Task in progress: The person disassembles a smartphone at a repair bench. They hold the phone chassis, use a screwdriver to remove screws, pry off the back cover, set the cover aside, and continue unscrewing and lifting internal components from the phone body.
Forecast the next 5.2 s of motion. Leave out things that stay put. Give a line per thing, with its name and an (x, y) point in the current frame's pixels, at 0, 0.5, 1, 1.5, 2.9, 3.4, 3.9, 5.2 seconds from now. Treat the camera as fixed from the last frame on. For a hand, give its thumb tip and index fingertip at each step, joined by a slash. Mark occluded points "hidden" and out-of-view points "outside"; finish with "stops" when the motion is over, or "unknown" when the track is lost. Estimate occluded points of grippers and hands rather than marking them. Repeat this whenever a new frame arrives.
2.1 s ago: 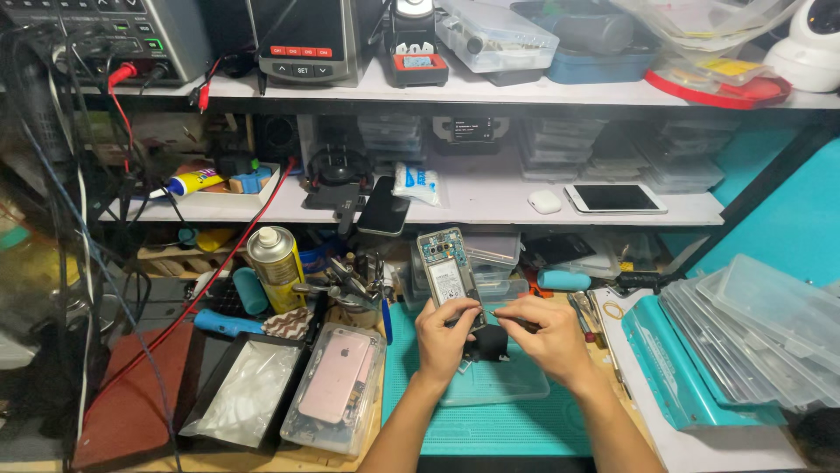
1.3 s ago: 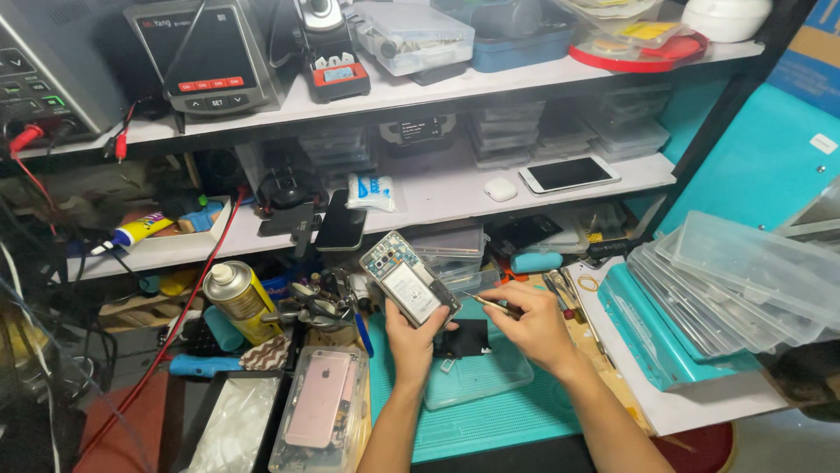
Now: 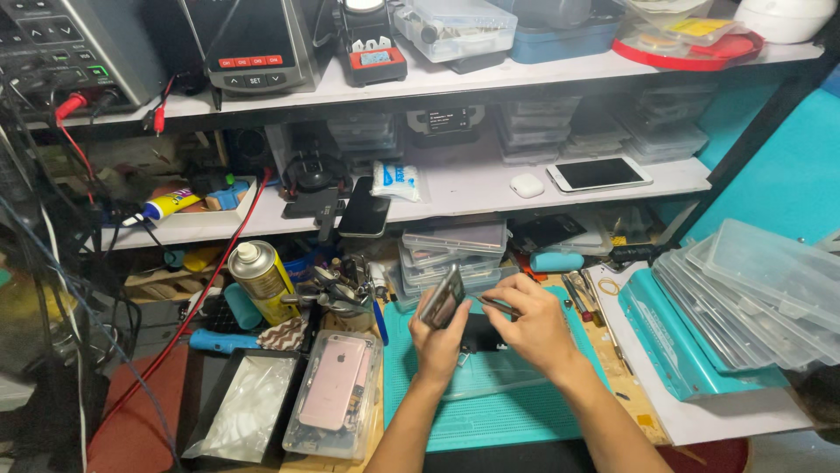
opened smartphone chassis: (442, 298) (413, 316) (389, 315) (380, 306) (456, 335) (481, 329) (498, 327) (545, 290)
precision screwdriver: (496, 305) (461, 327) (432, 320) (421, 318) (504, 337) (530, 337) (544, 339) (602, 315)
left hand: (464, 304)/(455, 292) (426, 316)/(421, 302) (400, 315)/(396, 299) (392, 309)/(388, 300) (469, 330)/(466, 318) (495, 331)/(490, 320) (509, 334)/(504, 320) (579, 321)/(558, 300)
right hand: (488, 308)/(486, 295) (450, 329)/(453, 315) (433, 315)/(431, 309) (411, 320)/(416, 307) (491, 337)/(490, 321) (516, 342)/(516, 330) (526, 343)/(523, 331) (584, 322)/(578, 321)

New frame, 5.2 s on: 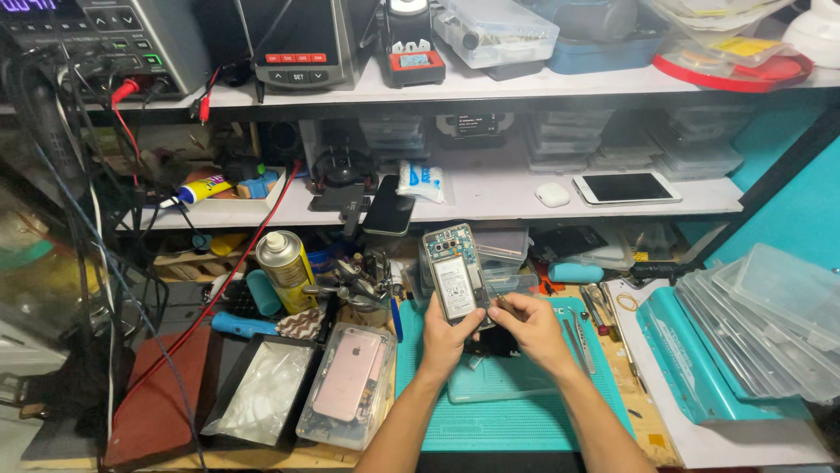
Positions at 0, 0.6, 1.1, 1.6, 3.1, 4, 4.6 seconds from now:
opened smartphone chassis: (455, 276) (464, 273) (477, 276) (483, 289) (501, 287) (520, 288) (495, 290)
precision screwdriver: (508, 305) (518, 300) (531, 301) (528, 298) (565, 298) (577, 304) (588, 309)
left hand: (481, 308)/(468, 287) (493, 306)/(476, 286) (497, 301)/(486, 282) (499, 305)/(485, 283) (497, 295)/(498, 275) (518, 302)/(521, 285) (499, 302)/(496, 287)
right hand: (489, 310)/(486, 309) (497, 305)/(496, 302) (507, 306)/(511, 305) (508, 305)/(508, 302) (542, 296)/(538, 302) (556, 305)/(553, 312) (572, 316)/(572, 304)

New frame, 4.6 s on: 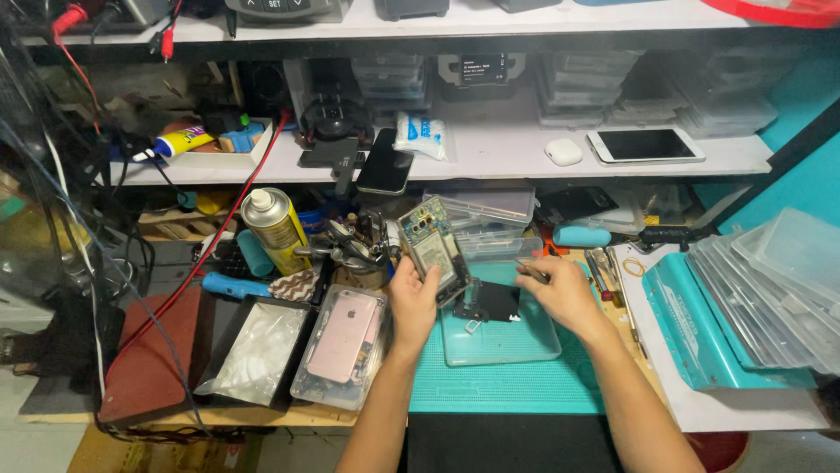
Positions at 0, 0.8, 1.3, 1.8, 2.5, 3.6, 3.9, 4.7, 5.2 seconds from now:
opened smartphone chassis: (434, 251) (436, 225) (446, 228) (462, 228) (478, 230) (479, 240) (479, 242) (482, 242) (475, 250)
precision screwdriver: (533, 272) (530, 253) (536, 249) (539, 233) (505, 234) (566, 221) (538, 222) (527, 219) (519, 220)
black inner phone cover plate: (490, 301) (499, 244) (512, 235) (497, 245) (482, 247) (517, 232) (495, 238) (483, 233) (474, 239)
left hand: (438, 264)/(435, 248) (436, 236)/(431, 216) (444, 240)/(452, 224) (477, 245)/(476, 240) (480, 242)/(487, 229) (467, 220)/(466, 204) (458, 215)/(474, 214) (457, 218)/(472, 208) (450, 217)/(461, 227)
right hand: (515, 279)/(519, 267) (514, 257)/(519, 252) (522, 248)/(529, 244) (514, 238)/(518, 240) (475, 252)/(486, 232) (533, 221)/(533, 221) (512, 224)/(510, 220) (499, 219)/(502, 214) (488, 222)/(493, 222)

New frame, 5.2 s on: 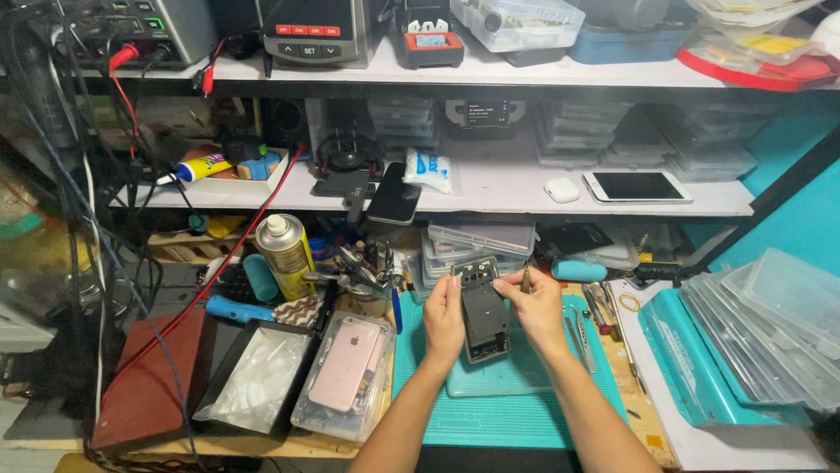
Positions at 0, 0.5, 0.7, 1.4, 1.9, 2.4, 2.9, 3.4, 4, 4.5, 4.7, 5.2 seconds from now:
opened smartphone chassis: (480, 310) (485, 328) (485, 332) (472, 332) (466, 329) (489, 325) (493, 334) (489, 341) (491, 326) (425, 282) (405, 273) (423, 266)
precision screwdriver: (526, 280) (533, 282) (535, 285) (523, 299) (515, 300) (539, 295) (553, 288) (541, 294) (564, 297) (525, 309) (538, 327) (539, 317)
black inner phone cover plate: (482, 305) (486, 318) (486, 324) (472, 324) (465, 320) (488, 317) (495, 326) (489, 333) (501, 315) (436, 284) (417, 276) (433, 272)
left hand: (455, 275)/(466, 285) (464, 285)/(470, 297) (467, 285)/(477, 295) (451, 280)/(471, 289) (442, 279)/(455, 294) (469, 292)/(482, 283) (483, 300)/(496, 289) (479, 292)/(491, 293) (472, 294)/(494, 289) (451, 296)/(463, 290) (431, 294)/(437, 276) (449, 295)/(448, 282)
right hand: (494, 280)/(499, 280) (505, 289)/(506, 285) (506, 291)/(508, 293) (492, 301)/(491, 301) (484, 297)/(483, 302) (504, 296)/(505, 297) (521, 290)/(516, 286) (510, 294)/(508, 293) (541, 287)/(536, 301) (518, 324)/(512, 291) (538, 315)/(515, 302) (519, 328)/(514, 322)

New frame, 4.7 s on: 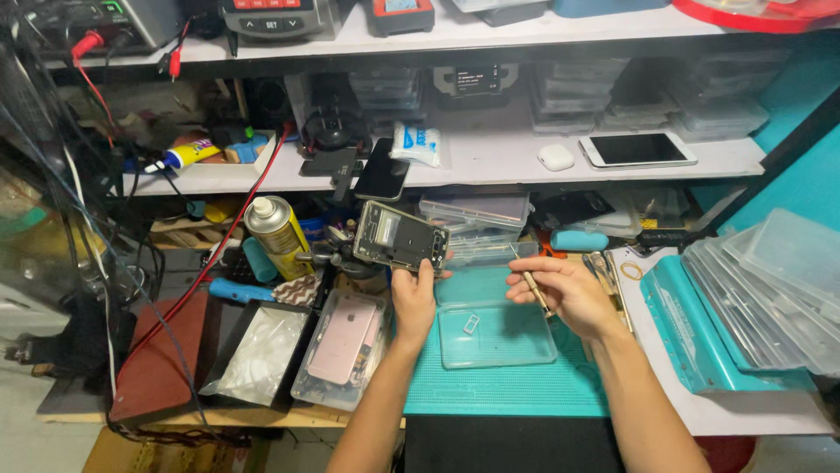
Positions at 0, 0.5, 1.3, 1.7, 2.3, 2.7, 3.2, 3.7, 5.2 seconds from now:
opened smartphone chassis: (402, 239) (420, 232) (439, 229) (436, 224) (434, 233) (442, 229) (456, 230) (455, 225) (451, 224)
precision screwdriver: (534, 286) (535, 277) (542, 267) (520, 268) (536, 269) (537, 273) (553, 251) (523, 245) (503, 259)
black inner phone cover plate: (413, 242) (430, 238) (447, 233) (445, 231) (444, 239) (450, 236) (461, 235) stops
left hand: (427, 258)/(433, 241) (446, 259)/(445, 247) (458, 255)/(462, 252) (452, 256)/(449, 242) (452, 267)/(451, 253) (456, 266)/(458, 250) (460, 262)/(463, 235) (470, 271)/(470, 242) (463, 268)/(465, 243)
right hand: (534, 275)/(512, 263) (516, 289)/(512, 283) (532, 274)/(533, 271) (513, 270)/(513, 270) (522, 281)/(529, 278) (523, 285)/(531, 281) (537, 256)/(539, 249) (508, 249)/(514, 241) (479, 264)/(487, 254)

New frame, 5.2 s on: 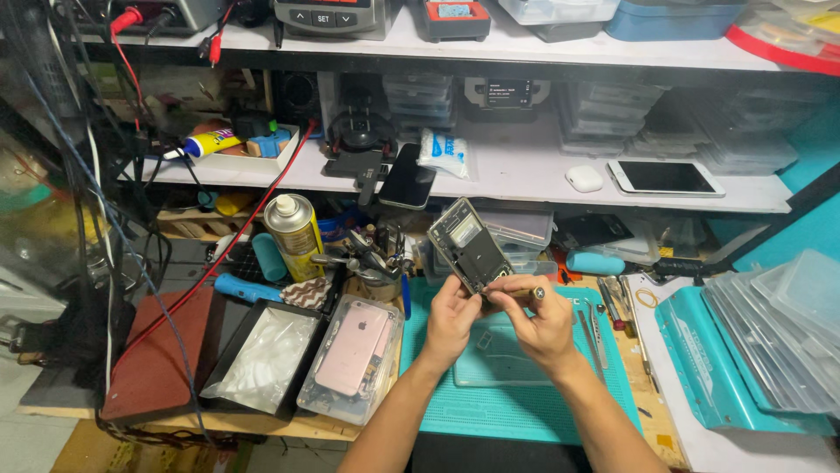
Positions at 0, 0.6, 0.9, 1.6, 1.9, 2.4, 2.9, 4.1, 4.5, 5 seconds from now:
opened smartphone chassis: (470, 250) (445, 247) (443, 245) (448, 247) (447, 248) (444, 249) (440, 247) (450, 254) (450, 246) (440, 249)
precision screwdriver: (522, 293) (499, 289) (492, 294) (492, 296) (492, 296) (491, 294) (490, 295) (503, 310) (547, 314) (524, 310)
black inner phone cover plate: (479, 258) (453, 255) (451, 252) (455, 253) (454, 255) (451, 256) (447, 254) (457, 264) (457, 254) (448, 256)
left hand: (478, 295)/(482, 271) (458, 290)/(460, 274) (458, 289)/(459, 279) (461, 290)/(462, 276) (462, 292)/(462, 278) (460, 294)/(458, 276) (456, 293)/(455, 278) (454, 288)/(457, 293) (450, 275)/(461, 258) (440, 279)/(453, 263)
right hand: (497, 295)/(507, 286) (482, 293)/(491, 283) (484, 298)/(484, 288) (485, 300)/(483, 289) (486, 300)/(486, 290) (482, 296)/(481, 282) (477, 299)/(479, 285) (487, 308)/(488, 301) (528, 318)/(529, 311) (509, 316)/(511, 314)

